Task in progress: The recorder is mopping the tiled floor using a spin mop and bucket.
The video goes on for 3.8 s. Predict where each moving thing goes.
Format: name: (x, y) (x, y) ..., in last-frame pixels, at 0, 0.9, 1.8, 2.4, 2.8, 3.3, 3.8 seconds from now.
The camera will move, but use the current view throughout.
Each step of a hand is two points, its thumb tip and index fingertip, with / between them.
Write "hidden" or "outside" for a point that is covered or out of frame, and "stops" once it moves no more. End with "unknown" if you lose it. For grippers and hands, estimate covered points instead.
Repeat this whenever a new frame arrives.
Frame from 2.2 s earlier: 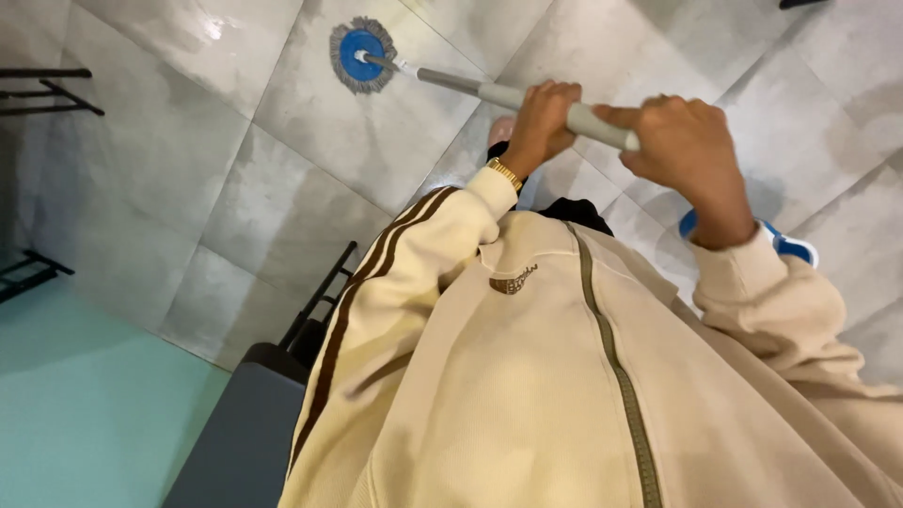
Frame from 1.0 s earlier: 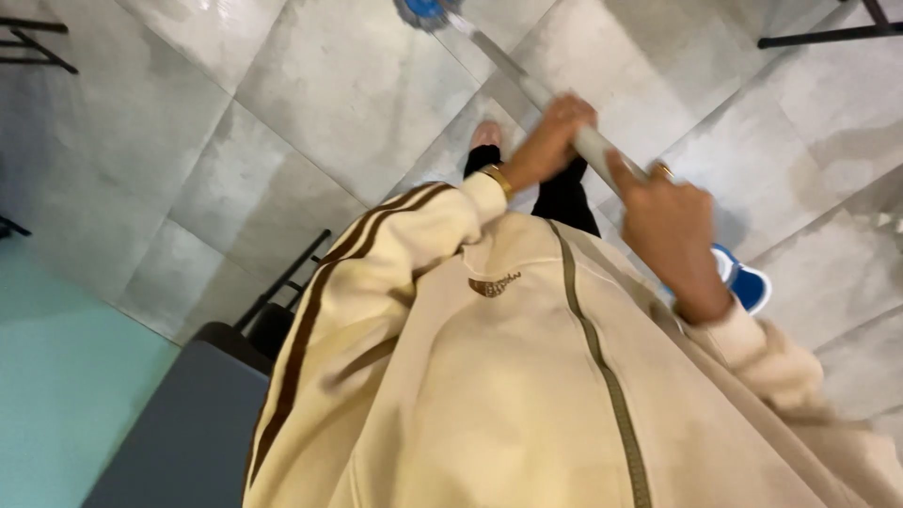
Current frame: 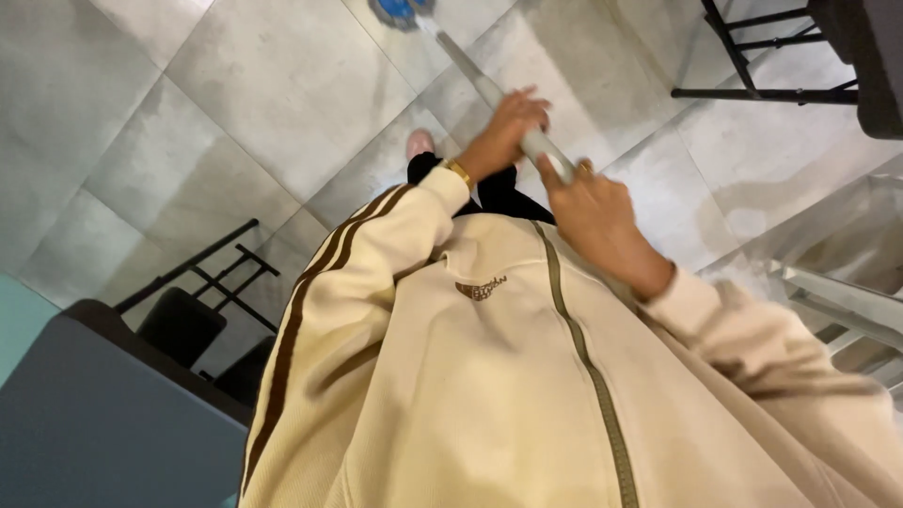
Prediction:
spin mop with grey handle and blue head: (480, 80) (526, 105) (568, 79) outside outside outside outside
left hand: (537, 148)/(542, 131) (565, 157)/(577, 140) (592, 139)/(628, 133) (490, 20)/outside (573, 97)/(591, 89) outside (546, 74)/(540, 55)
right hand: (568, 199)/(545, 155) (625, 221)/(600, 183) (642, 228)/(655, 180) (513, 75)/(522, 18) (605, 132)/(627, 94) outside (493, 77)/(492, 75)

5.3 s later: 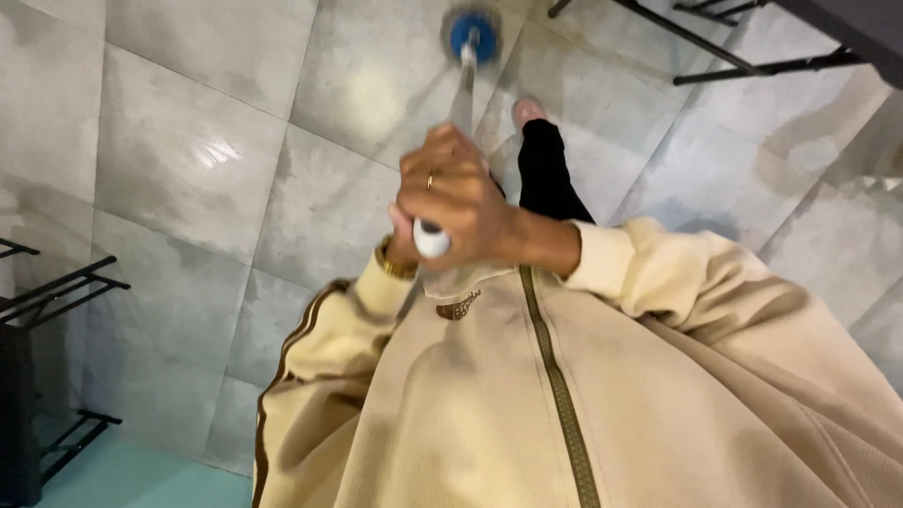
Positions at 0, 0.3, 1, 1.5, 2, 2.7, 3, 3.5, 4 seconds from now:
spin mop with grey handle and blue head: (461, 113) (468, 144) (480, 120) (534, 1) (476, 92) outside (552, 3) (418, 121) (554, 160)
left hand: (488, 223)/(476, 230) (488, 214)/(473, 227) (490, 200)/(476, 218) (499, 88)/(508, 82) (487, 170)/(479, 182) (668, 25)/outside outside (515, 117)/(503, 120) (671, 188)/(671, 171)
right hand: (401, 212)/(416, 216) (401, 282)/(427, 281) (433, 302)/(437, 284) (456, 162)/(458, 147) (486, 272)/(475, 255) (682, 28)/(673, 20) outside (533, 149)/(532, 149) (713, 224)/(709, 224)

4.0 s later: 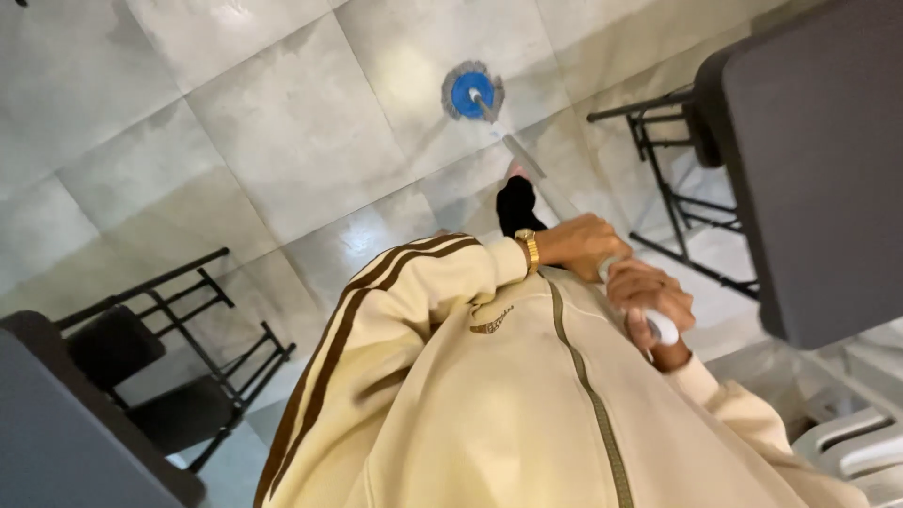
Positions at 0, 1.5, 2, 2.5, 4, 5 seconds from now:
spin mop with grey handle and blue head: (545, 183) (546, 356) (545, 423) (560, 402) (462, 431) (452, 452)
left hand: (603, 275)/(611, 262) (539, 409)/(539, 399) (543, 472)/(544, 462) (539, 434)/(560, 425) (486, 497)/(497, 489) (492, 487)/(501, 477)
right hand: (630, 299)/(626, 299) (520, 470)/(520, 473) outside outside outside outside

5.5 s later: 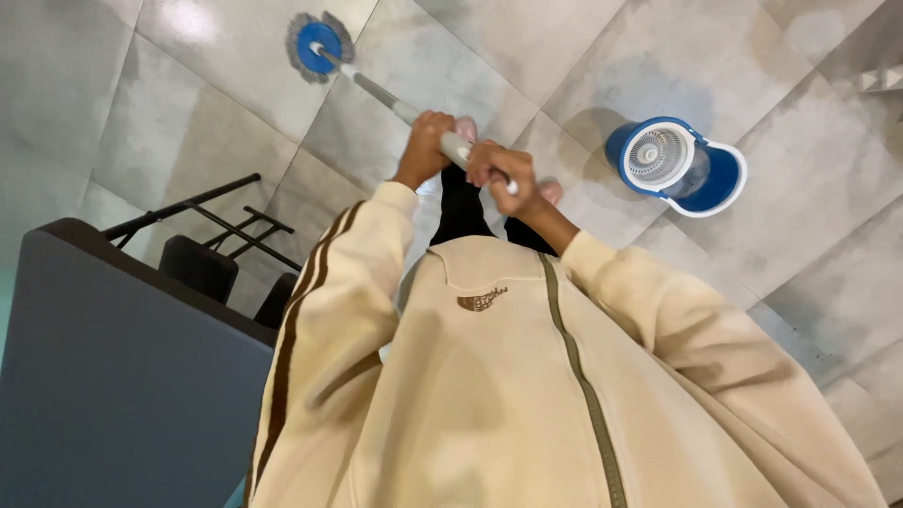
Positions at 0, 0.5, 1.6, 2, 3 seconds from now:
spin mop with grey handle and blue head: (398, 107) (529, 127) (413, 49) (517, 113) (658, 69)
left hand: (458, 145)/(453, 135) (578, 202)/(578, 185) (464, 129)/(457, 122) (534, 204)/(529, 188) (654, 87)/(655, 72)
right hand: (495, 177)/(488, 181) (600, 269)/(595, 272) (469, 190)/(464, 185) (512, 271)/(507, 262) (749, 34)/(730, 53)

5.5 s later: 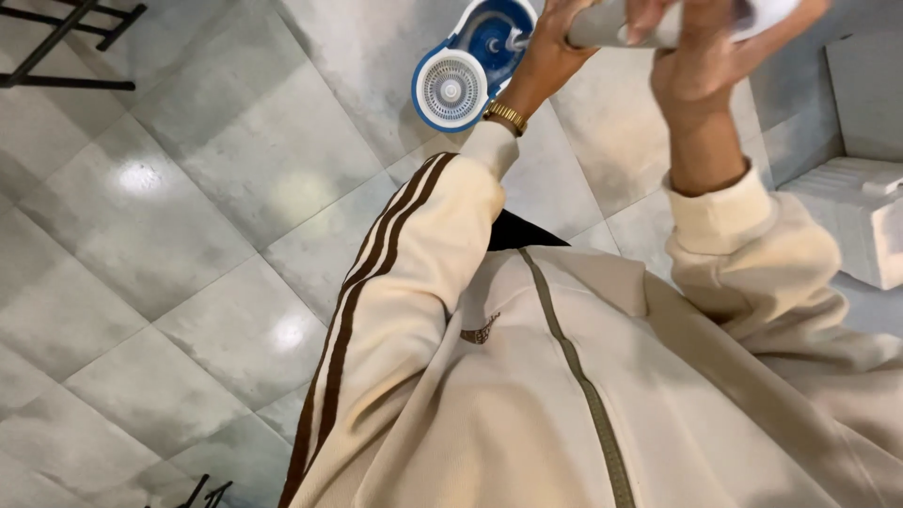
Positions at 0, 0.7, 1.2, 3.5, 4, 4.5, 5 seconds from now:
spin mop with grey handle and blue head: (586, 28) outside (587, 24) hidden hidden (451, 64) (478, 97)
left hand: (604, 38)/outside (582, 12)/outside (578, 46)/(571, 15) unknown
right hand: (679, 1)/outside outside (652, 8)/(648, 11) unknown

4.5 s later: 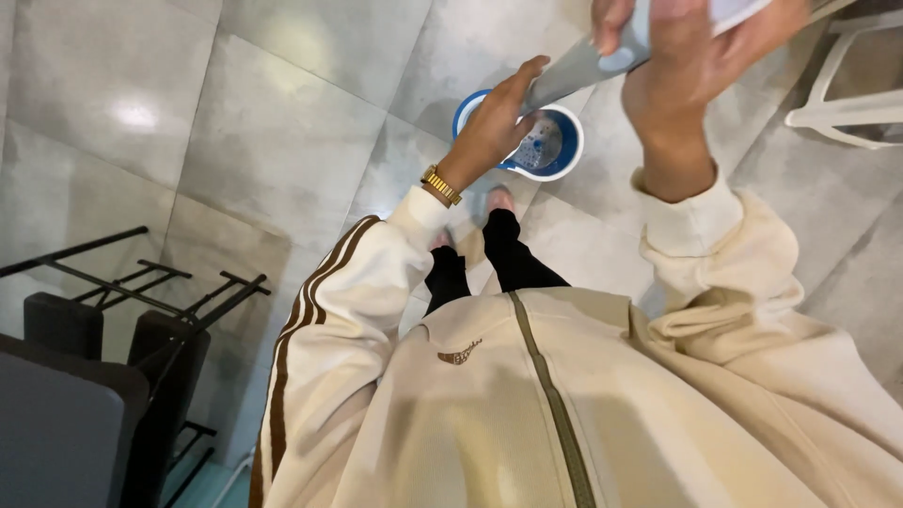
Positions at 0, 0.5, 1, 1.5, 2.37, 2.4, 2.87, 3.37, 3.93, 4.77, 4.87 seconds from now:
spin mop with grey handle and blue head: (553, 82) (540, 120) (544, 130) (557, 129) (555, 140) (549, 141) (515, 139) (527, 140) (545, 141) (500, 174) (485, 192)
left hand: (534, 112)/(542, 55) (463, 136)/(476, 90) (454, 131)/(465, 92) (434, 147)/(440, 113) (432, 149)/(441, 134) (433, 150)/(442, 134) (437, 163)/(443, 147) (444, 161)/(452, 148) (437, 168)/(442, 156) (577, 163)/(575, 147) (565, 168)/(561, 156)
right hand: outside (590, 96)/(592, 81) (615, 131)/(617, 94) (667, 97)/(672, 66) (682, 92)/(732, 60) (677, 100)/(742, 68) (549, 122)/(551, 111) unknown

